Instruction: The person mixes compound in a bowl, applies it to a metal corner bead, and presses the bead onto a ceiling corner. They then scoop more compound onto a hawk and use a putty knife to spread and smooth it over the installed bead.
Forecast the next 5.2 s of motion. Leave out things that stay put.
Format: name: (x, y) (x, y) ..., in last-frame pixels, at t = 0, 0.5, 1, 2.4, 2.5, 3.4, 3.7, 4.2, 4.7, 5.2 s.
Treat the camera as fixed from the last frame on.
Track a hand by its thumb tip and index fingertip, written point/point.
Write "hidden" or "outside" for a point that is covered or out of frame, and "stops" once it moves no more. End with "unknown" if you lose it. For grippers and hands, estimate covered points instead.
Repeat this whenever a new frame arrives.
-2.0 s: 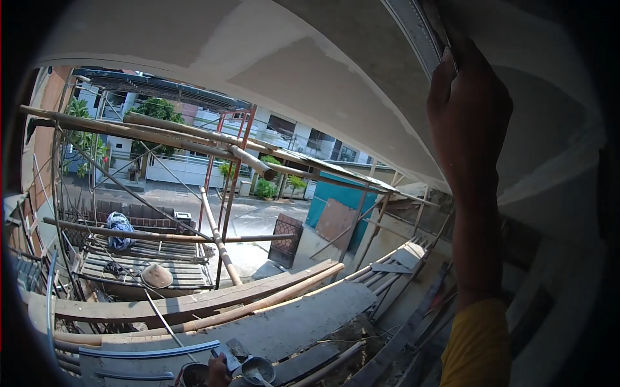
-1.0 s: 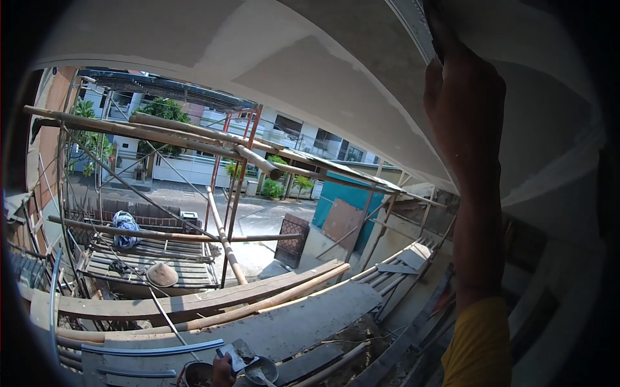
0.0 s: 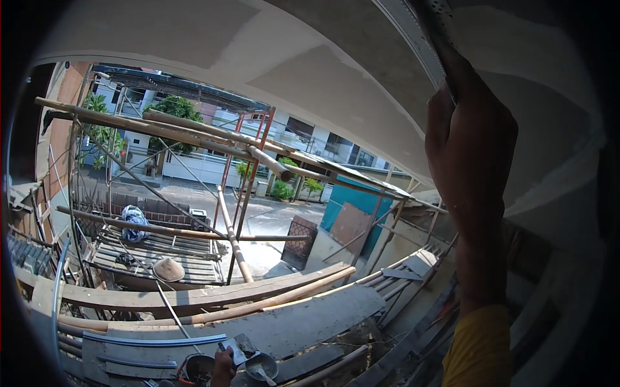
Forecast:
compound-smeared wide scraper (hawk) with black grip: (235, 350) (235, 351) (237, 349) (240, 359) (244, 359) (196, 383) (199, 385) (200, 381) stops
wide steel putty knife: (442, 63) (448, 74) (398, 7) (295, 342) (294, 352) (293, 367) (287, 366) (292, 364) (294, 362) (287, 364)
left hand: (230, 347)/(231, 347) (229, 349)/(231, 349) (230, 346)/(231, 347) (224, 353)/(221, 346) (231, 353)/(224, 343) (183, 382)/(183, 375) (187, 383)/(190, 380) (188, 382)/(189, 380) (183, 375)/(188, 377) (188, 374)/(192, 373)
right hand: (440, 85)/(433, 41) (454, 89)/(438, 56) (416, 29)/(410, 8) (310, 356)/(299, 351) (311, 364)/(299, 361) (303, 364)/(288, 356) (302, 366)/(290, 362) (292, 383)/(283, 381) (287, 379)/(283, 378) (283, 370)/(279, 374)

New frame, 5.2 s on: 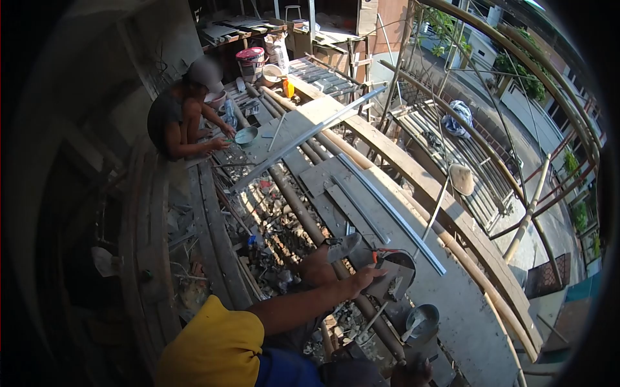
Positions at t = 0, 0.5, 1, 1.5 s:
compound-smeared wide scraper (hawk) with black grip: (389, 281) (392, 284) (395, 288) (392, 302)
wide steel putty knife: (434, 363) (427, 349) (431, 349) (437, 357)
left hand: (386, 268)/(389, 270) (390, 272)/(390, 281) (394, 277)/(391, 284) (389, 288)/(389, 296)
right hand: (426, 361)/(420, 358) (415, 363)/(413, 363) (406, 361)/(416, 358) (412, 370)/(428, 364)

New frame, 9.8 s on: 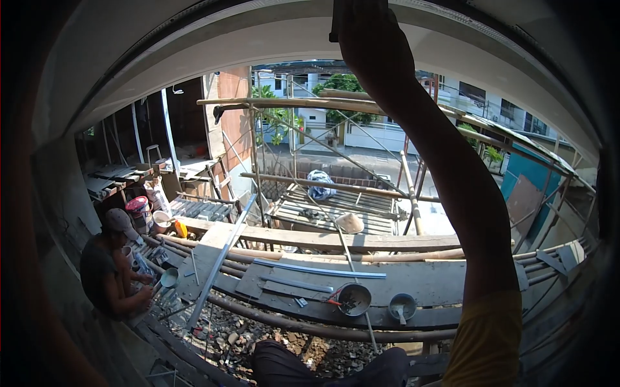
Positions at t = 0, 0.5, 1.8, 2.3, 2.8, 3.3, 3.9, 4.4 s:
wide steel putty knife: hidden hidden (431, 27) (418, 12) (411, 19) (388, 6) (417, 18) (431, 15)

